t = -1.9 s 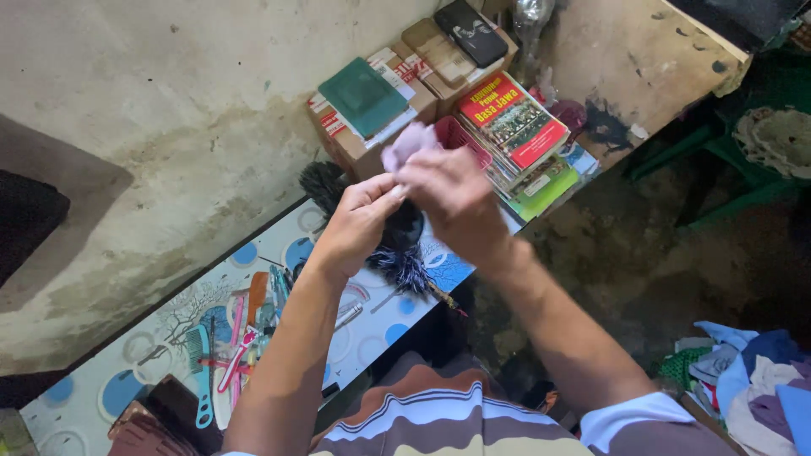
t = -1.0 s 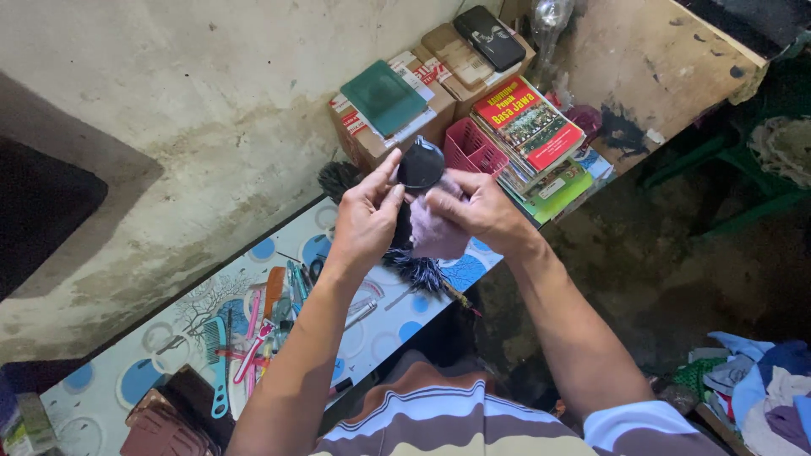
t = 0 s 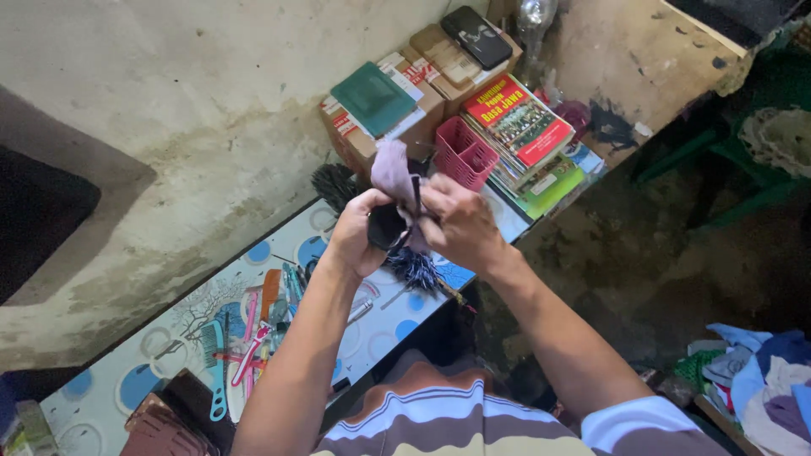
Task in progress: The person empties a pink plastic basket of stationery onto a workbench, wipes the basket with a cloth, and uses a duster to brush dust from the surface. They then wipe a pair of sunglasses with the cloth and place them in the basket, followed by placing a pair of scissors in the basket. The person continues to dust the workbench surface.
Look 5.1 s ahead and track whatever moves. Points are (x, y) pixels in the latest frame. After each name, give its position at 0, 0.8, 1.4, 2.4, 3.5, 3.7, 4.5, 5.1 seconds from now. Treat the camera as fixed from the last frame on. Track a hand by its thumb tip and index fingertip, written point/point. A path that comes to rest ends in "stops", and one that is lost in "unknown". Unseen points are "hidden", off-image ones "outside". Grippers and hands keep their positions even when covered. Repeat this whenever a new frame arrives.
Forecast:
black sunglasses: (392, 215) (380, 204) (374, 195) (384, 172) (377, 180) (371, 179) (367, 194) (365, 180)
light purple cloth: (397, 181) (387, 192) (407, 226) (383, 211) (457, 247) (447, 276) (435, 213) (388, 207)
left hand: (390, 194)/(405, 199) (377, 196)/(396, 197) (366, 188)/(389, 192) (349, 152)/(391, 171) (346, 150)/(397, 168) (352, 158)/(382, 165) (344, 175)/(363, 178) (359, 176)/(379, 186)
right hand: (430, 205)/(425, 192) (405, 209)/(399, 186) (402, 197)/(393, 177) (405, 212)/(387, 196) (447, 240)/(435, 229) (443, 266)/(438, 262) (449, 227)/(435, 204) (404, 241)/(396, 223)

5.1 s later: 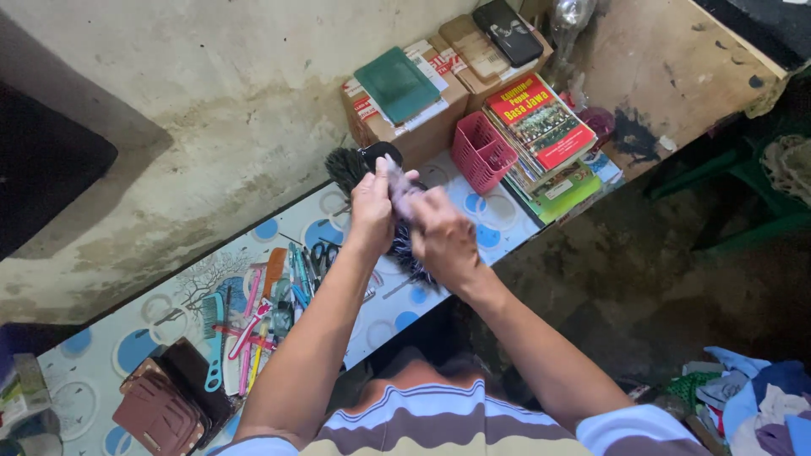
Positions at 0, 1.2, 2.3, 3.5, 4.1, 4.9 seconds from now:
black sunglasses: (383, 165) (417, 214) (484, 168) (492, 153) (394, 177) (458, 172)
light purple cloth: (404, 193) (439, 217) (512, 203) (549, 187) (445, 234) (463, 235)
left hand: (378, 160)/(396, 172) (400, 191)/(412, 208) (450, 153)/(455, 119) (432, 149)/(435, 124) (364, 180)/(353, 166) (424, 158)/(431, 161)
right hand: (417, 228)/(410, 210) (454, 225)/(434, 199) (522, 167)/(522, 150) (585, 136)/(603, 124) (445, 205)/(443, 194) (487, 140)/(478, 134)

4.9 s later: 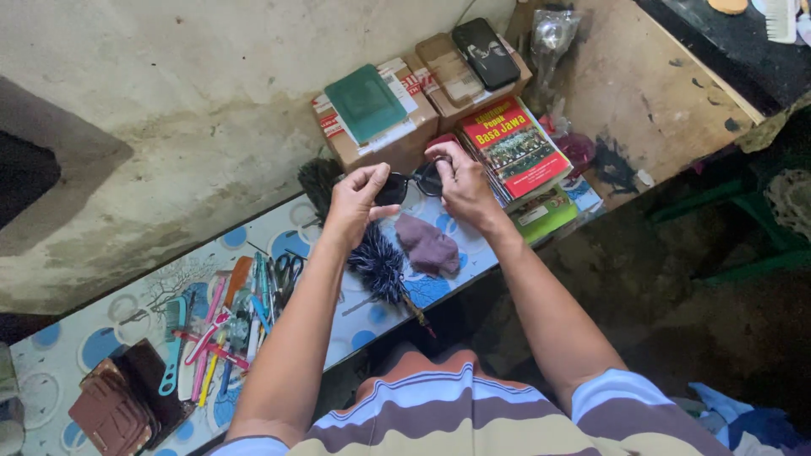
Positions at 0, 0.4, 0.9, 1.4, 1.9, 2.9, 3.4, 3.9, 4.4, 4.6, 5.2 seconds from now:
black sunglasses: (411, 184) (412, 194) (437, 188) (459, 147) (453, 149) (456, 139) stops
light purple cloth: (427, 246) (427, 246) (427, 246) (427, 246) (427, 246) (427, 246) (427, 246) (415, 224) (439, 230) (436, 263) (319, 249)
clear plastic protractor: (313, 294) (313, 294) (313, 294) (313, 294) (313, 294) (313, 294) (313, 294) (313, 294) (313, 294) (329, 278) (301, 273)
left hand: (377, 167)/(387, 170) (387, 180)/(387, 170) (410, 188)/(412, 179) (381, 187)/(370, 182) (369, 198)/(356, 194) (365, 202)/(351, 198) (214, 279)/(237, 274) (222, 309)/(219, 306) (314, 288)/(308, 269) (319, 278)/(315, 266) (306, 269)/(307, 270)
right hand: (440, 154)/(433, 147) (439, 183)/(428, 170) (458, 176)/(454, 159) (458, 138)/(466, 120) (450, 153)/(456, 132) (464, 146)/(475, 115) (370, 271)/(376, 241) (388, 233)/(392, 216) (439, 250)/(441, 228) (435, 276)/(433, 254) (346, 271)/(338, 250)

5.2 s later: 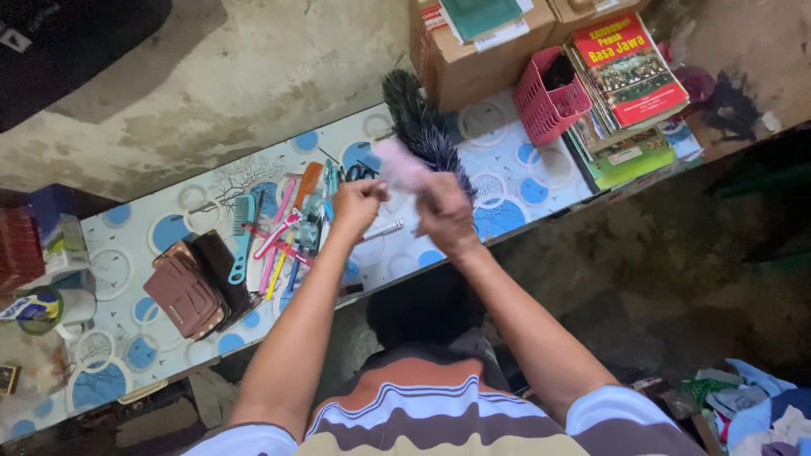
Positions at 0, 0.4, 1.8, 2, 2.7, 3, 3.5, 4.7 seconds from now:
light purple cloth: (404, 167) (433, 177) (507, 187) stops
clear plastic protractor: (387, 187) (405, 155) (519, 120) (580, 97) outside outside (573, 32) (538, 62)
left hand: (382, 190)/(381, 191) (394, 178)/(397, 179) (471, 118)/(476, 130) (525, 102)/(529, 115) (546, 78)/(539, 65) (541, 81)/(534, 66) (501, 93)/(500, 86) (517, 111)/(515, 87)
right hand: (434, 190)/(432, 167) (431, 166)/(419, 173) (537, 141)/(535, 132) (598, 101)/(592, 100) (618, 13)/(619, 6) (621, 6)/outside (555, 48)/(558, 48) (535, 81)/(528, 72)

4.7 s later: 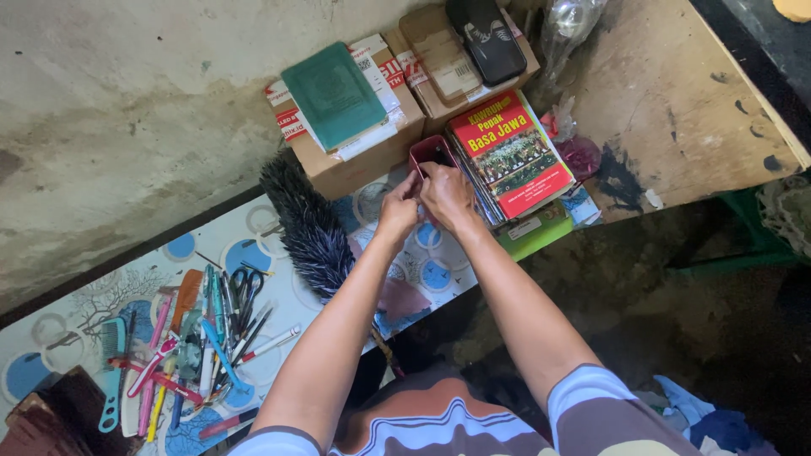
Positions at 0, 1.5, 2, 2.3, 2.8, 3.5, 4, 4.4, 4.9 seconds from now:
light purple cloth: (402, 299) (402, 299) (402, 299) (402, 299) (402, 299) (402, 299) (402, 299) (378, 309) (345, 324)
blue-black feather duster: (317, 241) (317, 241) (317, 241) (317, 241) (317, 241) (317, 241) (329, 250) (298, 239) (307, 253)
translucent teal glasses: (191, 342) (191, 342) (191, 342) (191, 342) (191, 342) (191, 342) (166, 328) (178, 325) (171, 309)
left hand: (418, 199)/(415, 170) (350, 238)/(341, 210) (351, 233)/(341, 211) (342, 240)/(334, 220) (154, 302)/(154, 291) (221, 341)/(207, 343) (187, 340)/(180, 344) (203, 331)/(207, 308) (204, 318)/(208, 280)
right hand: (428, 177)/(421, 165) (434, 172)/(445, 156) (430, 178)/(441, 163) (428, 170)/(433, 158) (280, 260)/(272, 251) (364, 285)/(366, 246) (371, 283)/(377, 260) (339, 282)/(347, 257) (346, 298)/(355, 279)

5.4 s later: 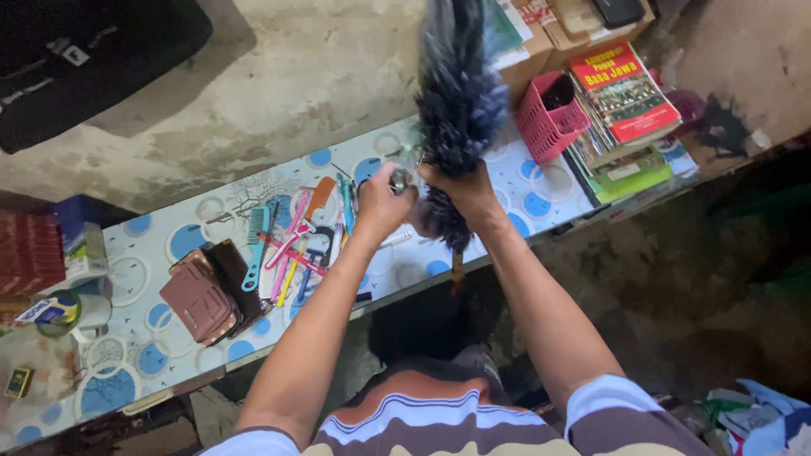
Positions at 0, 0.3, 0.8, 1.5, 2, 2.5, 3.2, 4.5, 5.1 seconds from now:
light purple cloth: (428, 218) (438, 223) (543, 187) hidden hidden (553, 204) hidden (542, 211) (542, 211)
blue-black feather duster: (459, 114) (469, 116) (440, 170) (478, 150) (458, 203) (465, 215) (454, 166) (432, 194) (432, 194)
translucent teal glasses: (404, 171) (419, 178) (376, 172) (381, 150) (374, 148) (395, 150) (382, 163) (627, 116) (654, 19)
left hand: (407, 185)/(401, 175) (422, 197)/(421, 185) (371, 171)/(366, 157) (364, 157)/(321, 122) (368, 154)/(376, 157) (354, 154)/(381, 189) (362, 158)/(382, 183) (576, 160)/(573, 163) (511, 123)/(507, 126)
right hand: (422, 172)/(429, 163) (435, 172)/(439, 159) (487, 201)/(496, 190) (511, 202)/(513, 203) (506, 238)/(504, 228) (524, 231)/(513, 222) (487, 217)/(484, 205) (609, 148)/(599, 125) (612, 73)/(625, 39)

